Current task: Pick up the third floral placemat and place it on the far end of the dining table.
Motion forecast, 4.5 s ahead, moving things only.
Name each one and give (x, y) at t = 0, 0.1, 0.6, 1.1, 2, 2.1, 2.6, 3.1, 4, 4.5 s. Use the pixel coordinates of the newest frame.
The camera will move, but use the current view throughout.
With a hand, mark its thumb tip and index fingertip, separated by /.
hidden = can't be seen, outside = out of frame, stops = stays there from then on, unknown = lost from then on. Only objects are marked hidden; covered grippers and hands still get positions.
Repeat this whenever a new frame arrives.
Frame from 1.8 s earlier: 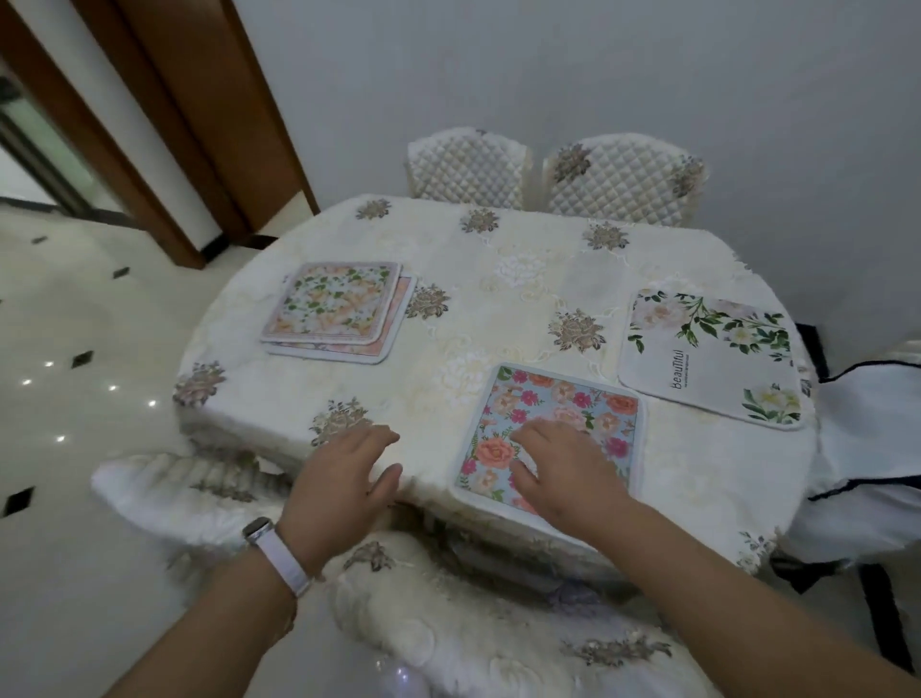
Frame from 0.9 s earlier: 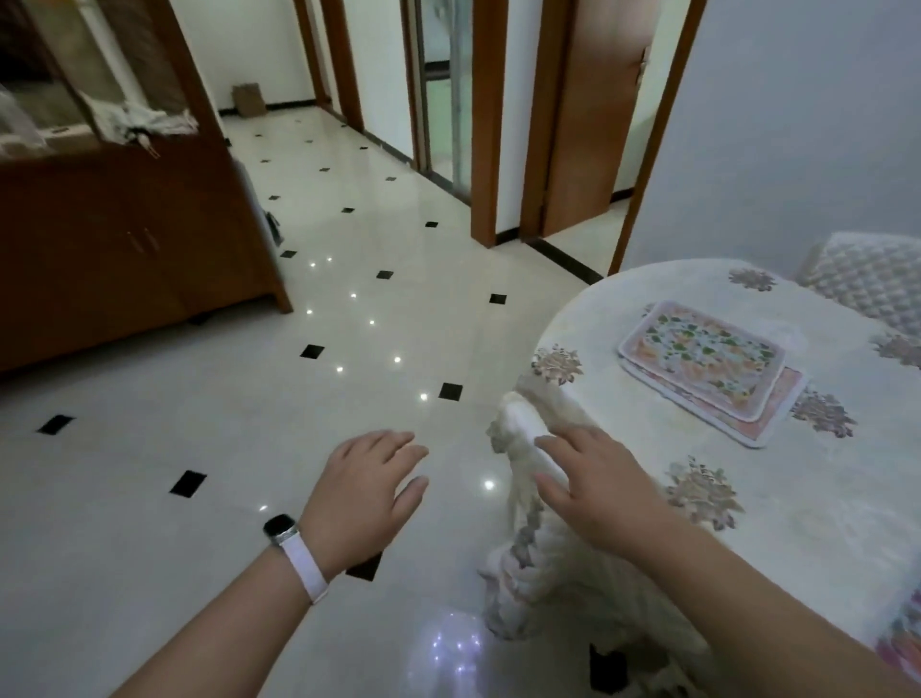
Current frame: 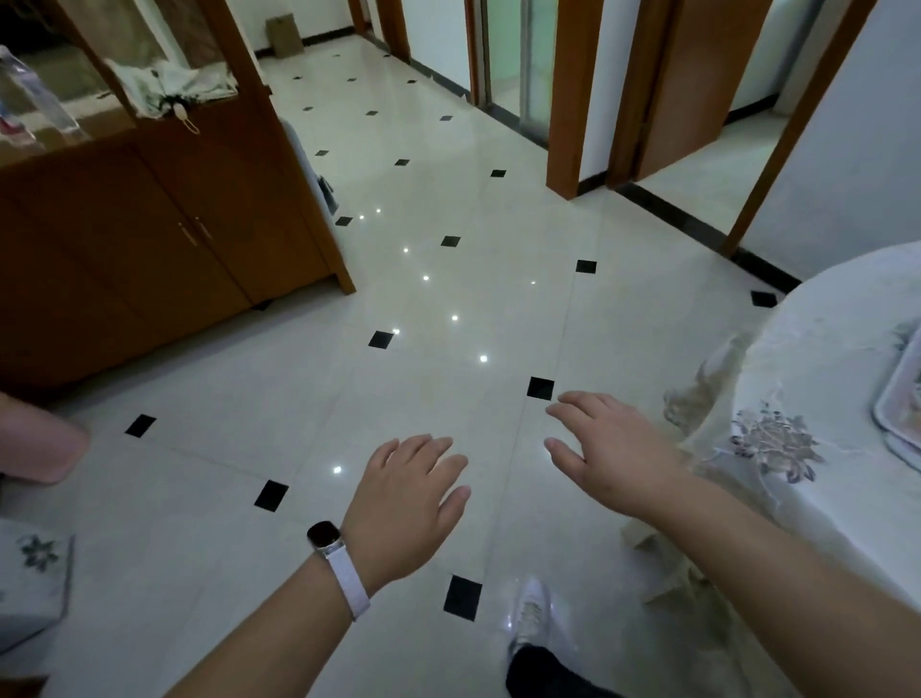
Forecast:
green-leaf and peach lily placemat: (905, 391) (905, 391) (905, 391) (905, 391) (905, 391) (905, 391) (905, 391) (905, 391) outside outside
left hand: (460, 490)/(456, 472) (455, 434)/(453, 420) (441, 271)/(445, 269) (465, 180)/(475, 182) (718, 118)/(725, 123) (753, 113)/(763, 117) (902, 139)/(912, 151) outside outside outside
right hand: (548, 438)/(550, 408) (545, 394)/(548, 374) (529, 259)/(537, 250) (530, 188)/(551, 194) (791, 125)/(803, 146) (817, 124)/(829, 146) outside outside outside outside

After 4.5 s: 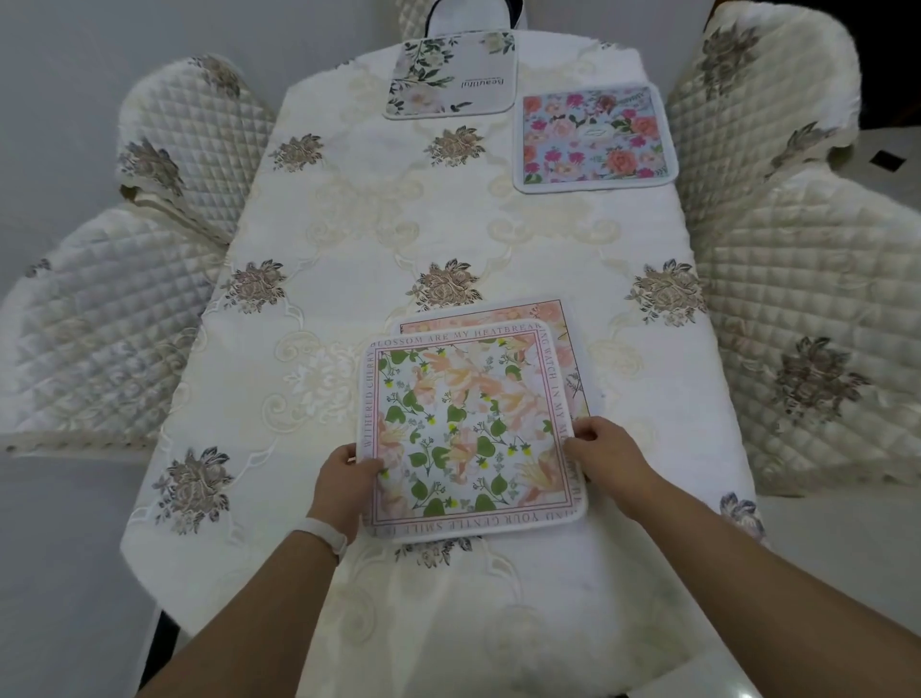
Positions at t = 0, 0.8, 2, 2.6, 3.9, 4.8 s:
green-leaf and peach lily placemat: (468, 427) (289, 490) outside outside (168, 189) (282, 156)
left hand: (382, 462)/(378, 454) (186, 555)/(184, 537) outside outside (134, 142)/(149, 135) (270, 107)/(278, 104)
right hand: (567, 444)/(561, 440) (385, 503)/(376, 486) outside outside (125, 244)/(123, 236) (245, 195)/(254, 193)

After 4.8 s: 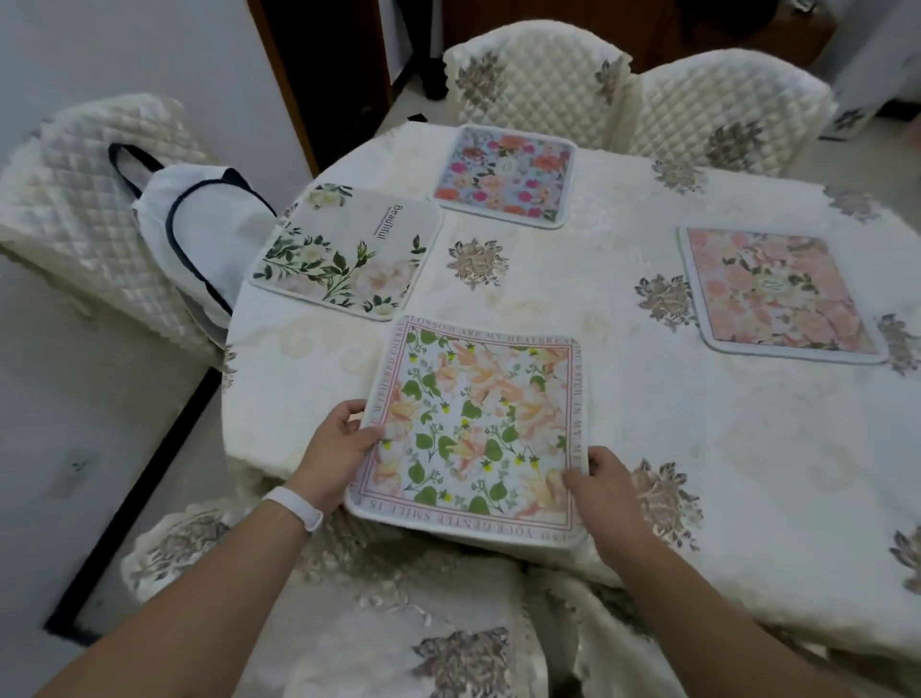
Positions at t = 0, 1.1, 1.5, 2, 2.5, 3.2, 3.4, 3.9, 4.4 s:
green-leaf and peach lily placemat: (472, 427) (476, 425) (453, 424) (460, 428) (457, 428) (460, 426) (459, 425) (443, 420) (443, 420)
left hand: (380, 428)/(378, 415) (421, 482)/(416, 450) (366, 445)/(372, 413) (360, 420)/(369, 402) (351, 485)/(349, 421) (358, 497)/(355, 427) (354, 496)/(352, 427) (343, 493)/(338, 429) (340, 453)/(338, 429)
right hand: (570, 470)/(566, 457) (498, 493)/(505, 471) (546, 443)/(543, 433) (524, 490)/(523, 481) (501, 531)/(527, 472) (506, 533)/(525, 475) (503, 533)/(523, 474) (491, 533)/(506, 473) (505, 525)/(519, 476)

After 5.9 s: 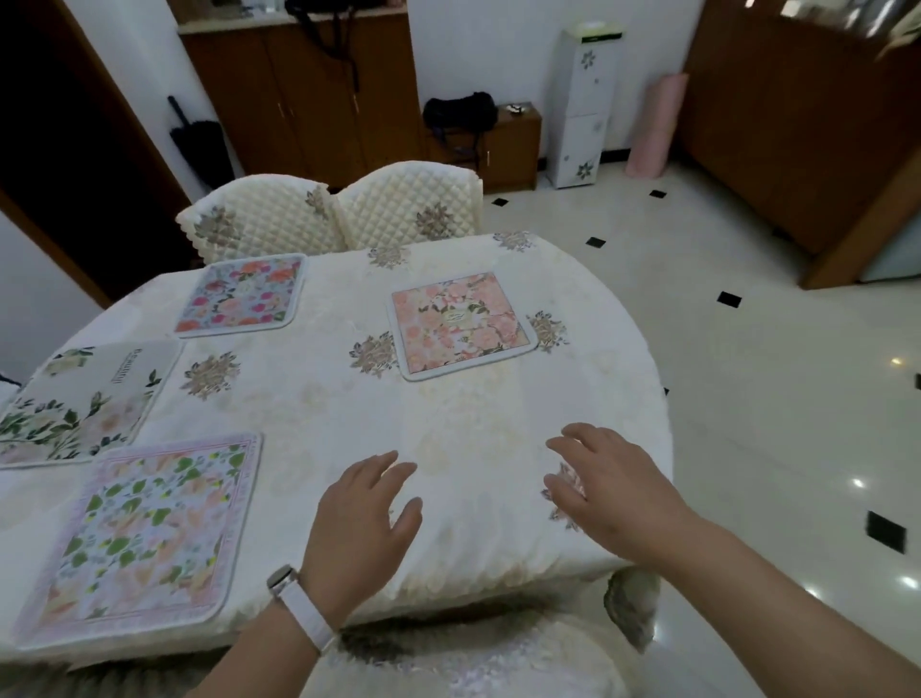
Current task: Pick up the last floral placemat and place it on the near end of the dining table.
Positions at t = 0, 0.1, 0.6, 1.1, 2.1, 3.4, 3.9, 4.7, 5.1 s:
left hand: (412, 501)/(410, 473) (436, 495)/(434, 466) (627, 452)/(601, 427) (859, 377)/(813, 361) (666, 221)/(644, 225) (578, 208)/(557, 225) (558, 259)/(540, 275) (521, 318)/(512, 344) (505, 338)/(501, 359)
right hand: (548, 472)/(547, 438) (572, 474)/(571, 442) (768, 418)/(755, 389) outside (730, 197)/(719, 191) (574, 174)/(553, 179) (542, 207)/(521, 214) (481, 255)/(468, 264) (475, 262)/(474, 265)

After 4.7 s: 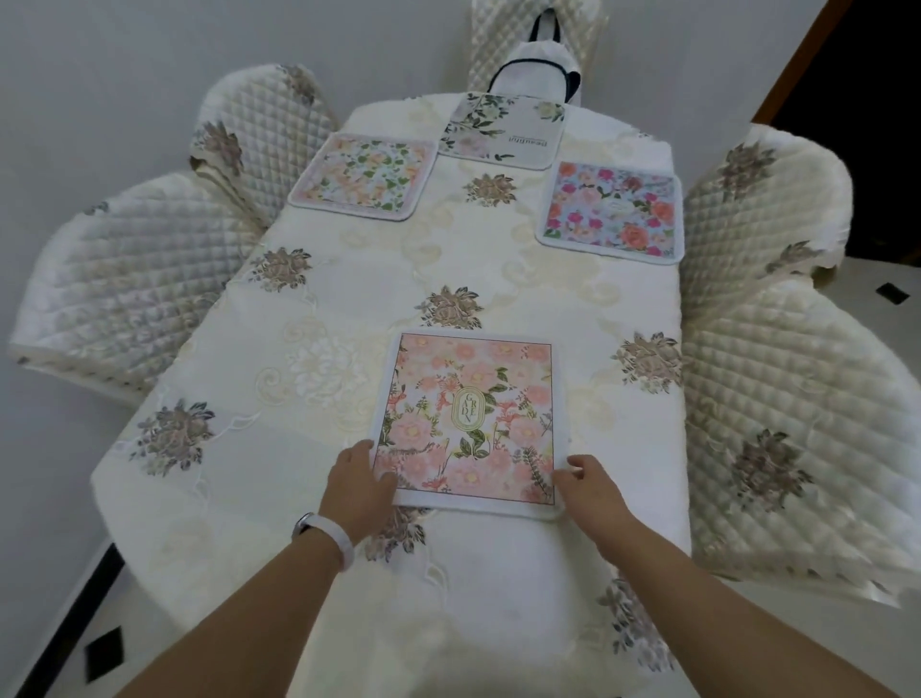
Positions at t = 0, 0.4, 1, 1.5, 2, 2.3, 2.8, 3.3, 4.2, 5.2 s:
pink floral placemat: (469, 414) (472, 415) (491, 423) (606, 447) (906, 504) outside outside (907, 267) (673, 305) (583, 406)
left hand: (392, 473)/(371, 451) (384, 446)/(367, 435) (411, 467)/(411, 444) (505, 486)/(513, 459) (839, 547)/(845, 515) outside outside (880, 298)/(894, 277) (751, 372)/(738, 364) (650, 480)/(631, 480)
right hand: (553, 469)/(568, 458) (558, 464)/(558, 465) (587, 481)/(580, 475) (719, 558)/(712, 535) outside outside outside outside (772, 245)/(768, 242) (659, 344)/(668, 338)

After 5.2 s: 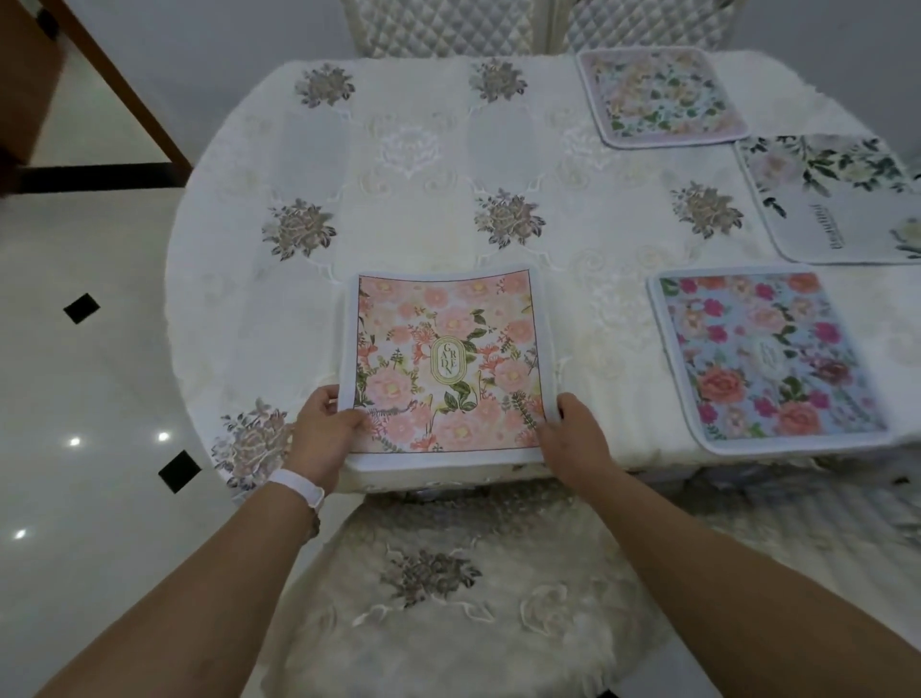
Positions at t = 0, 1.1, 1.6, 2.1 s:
left hand: (361, 414)/(357, 397) (368, 480)/(355, 417) (372, 489)/(359, 424) (375, 479)/(361, 417)
right hand: (539, 417)/(550, 423) (539, 465)/(548, 414) (538, 471)/(546, 424) (535, 462)/(547, 429)

